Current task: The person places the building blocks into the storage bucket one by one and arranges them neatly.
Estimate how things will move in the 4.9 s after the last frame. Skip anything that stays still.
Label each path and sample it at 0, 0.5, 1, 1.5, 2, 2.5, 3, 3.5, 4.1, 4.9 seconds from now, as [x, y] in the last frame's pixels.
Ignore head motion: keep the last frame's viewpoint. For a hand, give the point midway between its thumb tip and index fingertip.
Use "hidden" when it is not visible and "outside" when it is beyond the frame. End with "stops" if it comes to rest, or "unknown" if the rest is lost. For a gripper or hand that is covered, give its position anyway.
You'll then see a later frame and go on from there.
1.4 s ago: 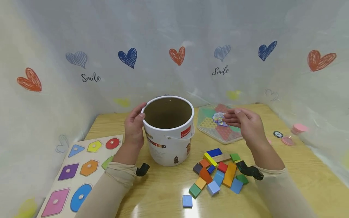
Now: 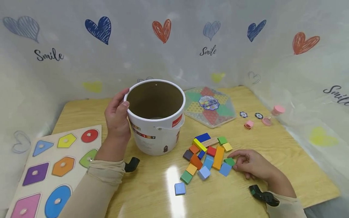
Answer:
dark green block: [230, 162] [232, 157] [211, 113] [178, 98] hidden hidden hidden hidden hidden hidden
light green cube: [222, 140] [222, 140] [222, 140] [222, 140] [222, 140] [222, 140] [221, 141] [221, 141] [201, 106] hidden
right hand: [231, 161] [234, 157] [215, 116] [183, 99] [216, 127] [224, 140] [220, 142] [222, 142] [204, 108] [191, 105]

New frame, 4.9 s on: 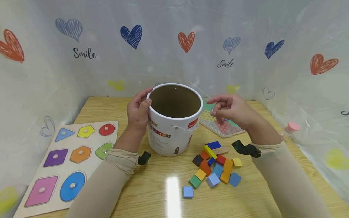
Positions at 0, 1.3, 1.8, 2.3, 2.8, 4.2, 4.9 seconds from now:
long plain wooden block: [221, 150] [221, 151] [231, 153] [229, 151] [220, 110] hidden hidden
right hand: [209, 110] [227, 150] [227, 144] [231, 154] [221, 117] [216, 140] [216, 139]

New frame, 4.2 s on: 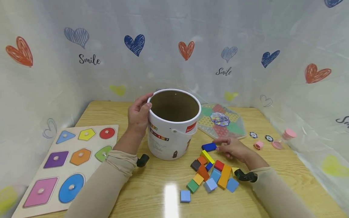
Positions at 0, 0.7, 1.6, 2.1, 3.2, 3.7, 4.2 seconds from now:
long dark blue block: [209, 147] [209, 144] [205, 105] hidden hidden hidden hidden
long yellow block: [207, 157] [207, 157] [207, 157] [207, 157] [204, 157] [204, 155] [212, 135]
right hand: [214, 145] [214, 143] [212, 108] [206, 107] [205, 157] [203, 154] [210, 132]

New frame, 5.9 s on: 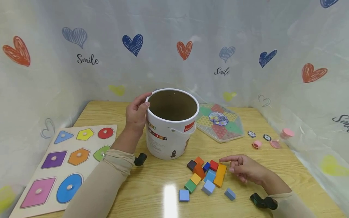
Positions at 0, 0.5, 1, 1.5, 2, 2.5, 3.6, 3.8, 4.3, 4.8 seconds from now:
long orange block: [220, 175] [222, 173] [220, 163] [222, 169] [222, 170] [225, 145] hidden hidden hidden hidden
yellow cube: hidden hidden hidden hidden hidden [251, 169] [251, 169] [251, 169] [251, 168] [241, 164]
right hand: [225, 165] [219, 168] [220, 161] [223, 161] [224, 171] [228, 146] [225, 127] [238, 141] [251, 166] [239, 164]

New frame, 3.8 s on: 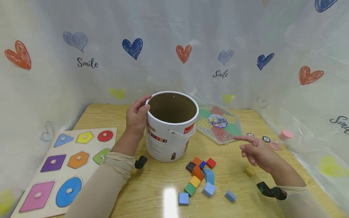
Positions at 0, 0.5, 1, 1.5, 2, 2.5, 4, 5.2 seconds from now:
yellow cube: [250, 171] [250, 170] [241, 166] [228, 142] [199, 106] hidden hidden hidden
red cube: [211, 163] [211, 163] [211, 163] [211, 163] [211, 163] [211, 163] [211, 139] hidden
right hand: [237, 142] [251, 167] [239, 165] [228, 142] [201, 109] [204, 111] [213, 140] [201, 125]

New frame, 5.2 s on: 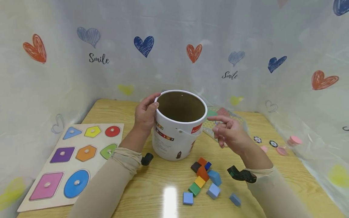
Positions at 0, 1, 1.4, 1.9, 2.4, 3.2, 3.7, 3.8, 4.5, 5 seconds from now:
small dark blue block: [208, 165] [208, 165] [210, 151] [209, 105] hidden hidden hidden hidden hidden hidden
medium blue square block: [235, 200] [235, 200] [235, 200] [235, 200] [235, 200] [235, 200] [230, 208] [230, 209] [221, 165] [198, 104]
right hand: [210, 125] [208, 167] [212, 151] [212, 110] [206, 112] [233, 190] [231, 208] [230, 210] [222, 165] [199, 107]

